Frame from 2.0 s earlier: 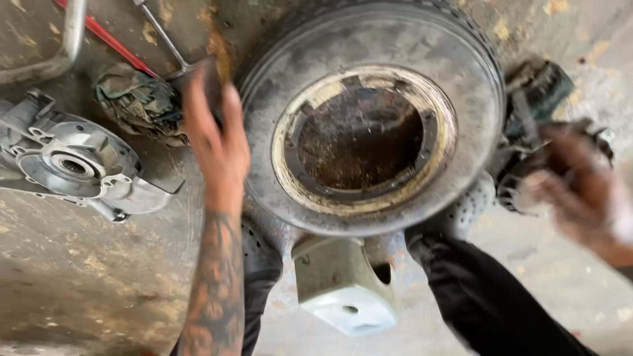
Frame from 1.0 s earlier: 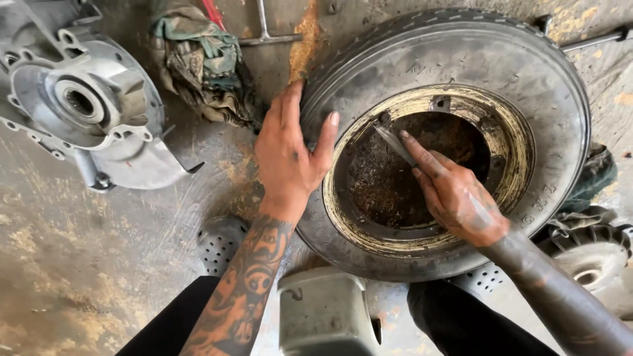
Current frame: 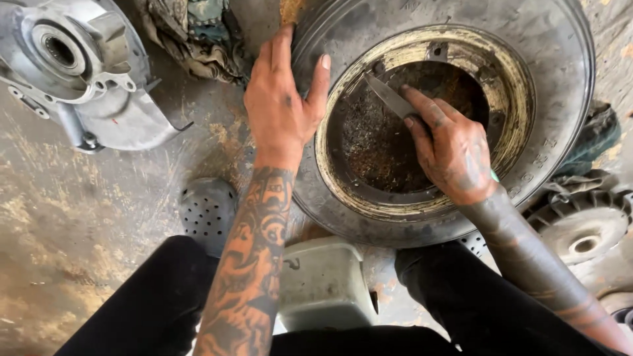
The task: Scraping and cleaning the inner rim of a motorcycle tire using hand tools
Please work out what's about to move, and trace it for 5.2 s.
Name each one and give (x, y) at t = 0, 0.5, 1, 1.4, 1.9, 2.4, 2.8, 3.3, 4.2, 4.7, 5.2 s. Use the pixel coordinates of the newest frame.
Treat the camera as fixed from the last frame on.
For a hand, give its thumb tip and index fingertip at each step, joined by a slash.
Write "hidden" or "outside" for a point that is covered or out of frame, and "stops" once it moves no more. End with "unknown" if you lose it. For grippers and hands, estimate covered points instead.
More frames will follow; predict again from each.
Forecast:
knife with green handle: (415, 119) (431, 121) (411, 132) (416, 135) (407, 133) (398, 135) (408, 120) (403, 127) (391, 136) (396, 135) (396, 124)
right hand: (412, 122)/(409, 88) (424, 115)/(408, 86) (406, 122)/(389, 96) (401, 124)/(384, 99) (397, 125)/(384, 96) (385, 129)/(371, 101) (405, 118)/(391, 82) (398, 120)/(380, 90) (402, 143)/(374, 113) (399, 128)/(373, 101) (399, 124)/(391, 88)

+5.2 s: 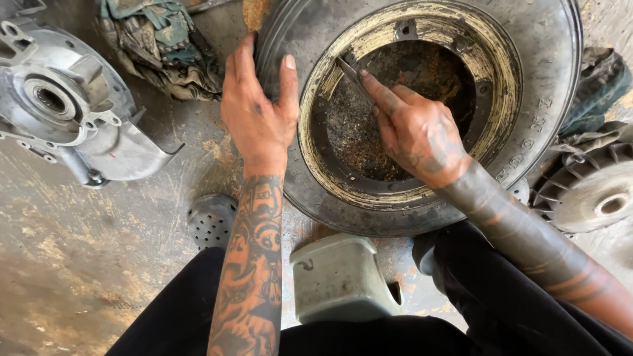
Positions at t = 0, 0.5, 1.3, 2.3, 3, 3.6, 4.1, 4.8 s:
knife with green handle: (381, 107) (381, 108) (382, 112) (481, 1) (500, 9) (444, 115) (406, 121) (412, 116)
right hand: (384, 106)/(369, 70) (382, 104)/(367, 73) (376, 119)/(365, 74) (398, 32)/(378, 20) (413, 24)/(396, 20) (445, 91)/(452, 50) (407, 96)/(414, 56) (404, 92)/(406, 59)

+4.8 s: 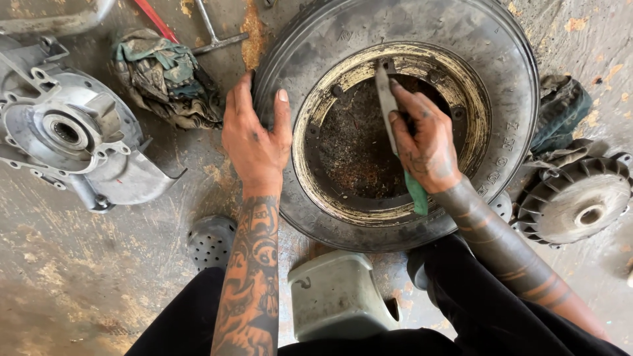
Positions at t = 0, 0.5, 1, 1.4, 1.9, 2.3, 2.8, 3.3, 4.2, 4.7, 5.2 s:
knife with green handle: (398, 138) (382, 146) (384, 141) (376, 154) (380, 141) (388, 133) (390, 133) (380, 134) (404, 131) (378, 133) (400, 132)
right hand: (389, 117)/(389, 88) (374, 126)/(365, 98) (382, 119)/(384, 82) (368, 127)/(360, 94) (378, 116)/(375, 93) (378, 107)/(384, 91) (383, 102)/(388, 89) (377, 104)/(382, 93) (391, 100)/(392, 88) (363, 114)/(358, 94) (382, 102)/(374, 86)

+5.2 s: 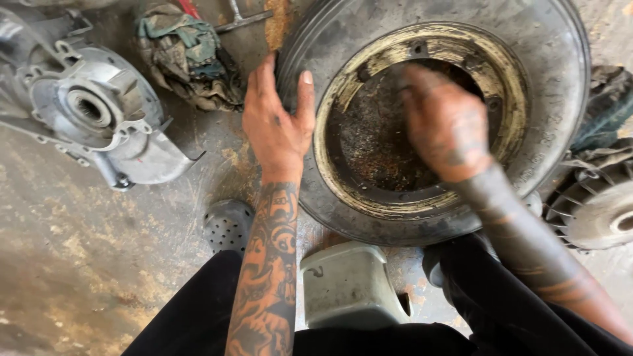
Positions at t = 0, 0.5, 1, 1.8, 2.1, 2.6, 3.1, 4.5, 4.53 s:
scooter wheel with black tire and cream rim: (430, 111) (430, 114) (421, 109) outside (552, 34) (515, 90) (479, 102) (388, 96) (388, 96)
knife with green handle: (425, 119) (424, 103) (621, 110) outside outside outside hidden outside outside
left hand: (306, 73)/(275, 55) (303, 78)/(273, 58) (293, 47)/(287, 64) unknown
right hand: (407, 86)/(400, 69) (415, 97)/(399, 71) (594, 66)/(598, 65) outside outside outside outside outside outside

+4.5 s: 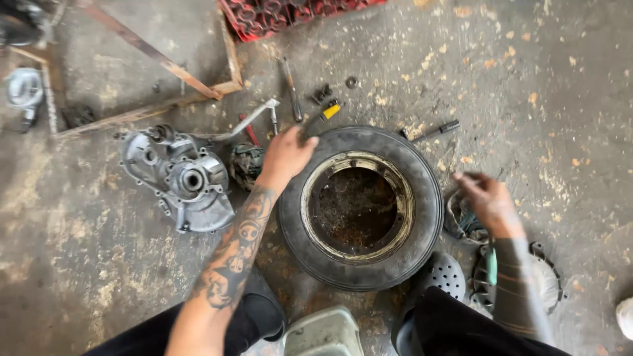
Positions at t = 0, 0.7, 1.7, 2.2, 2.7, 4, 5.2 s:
scooter wheel with black tire and cream rim: (360, 208) (360, 208) (360, 208) (399, 220) stops
knife with green handle: (491, 252) outside (405, 229) (406, 215) (393, 203) (379, 206) (386, 212)
left hand: (321, 139)/(304, 133) outside (316, 231)/(304, 204) (335, 202)/(315, 176) (339, 196)/(320, 173) stops

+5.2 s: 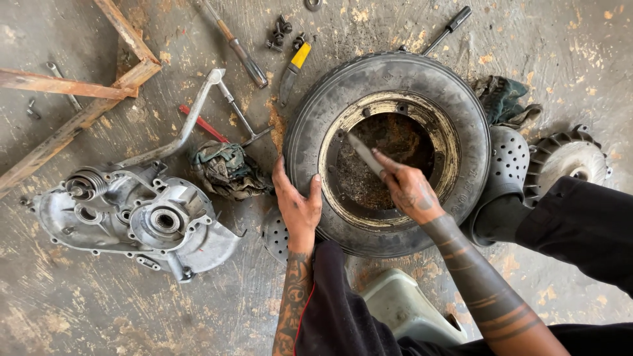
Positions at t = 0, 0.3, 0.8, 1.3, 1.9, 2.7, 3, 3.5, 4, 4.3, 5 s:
knife with green handle: (380, 170) (385, 163) (392, 156) (385, 148) (386, 148) (404, 141) (456, 117) (446, 94) (403, 151) (386, 148) (387, 153)
right hand: (389, 171)/(380, 145) (389, 173)/(381, 149) (396, 165)/(387, 140) (390, 167)/(381, 140) (392, 167)/(383, 142) (409, 153)/(396, 132) (430, 114)/(423, 113) (420, 96)/(405, 102) (405, 155)/(402, 140) (388, 159)/(387, 129) (380, 160)/(373, 136)

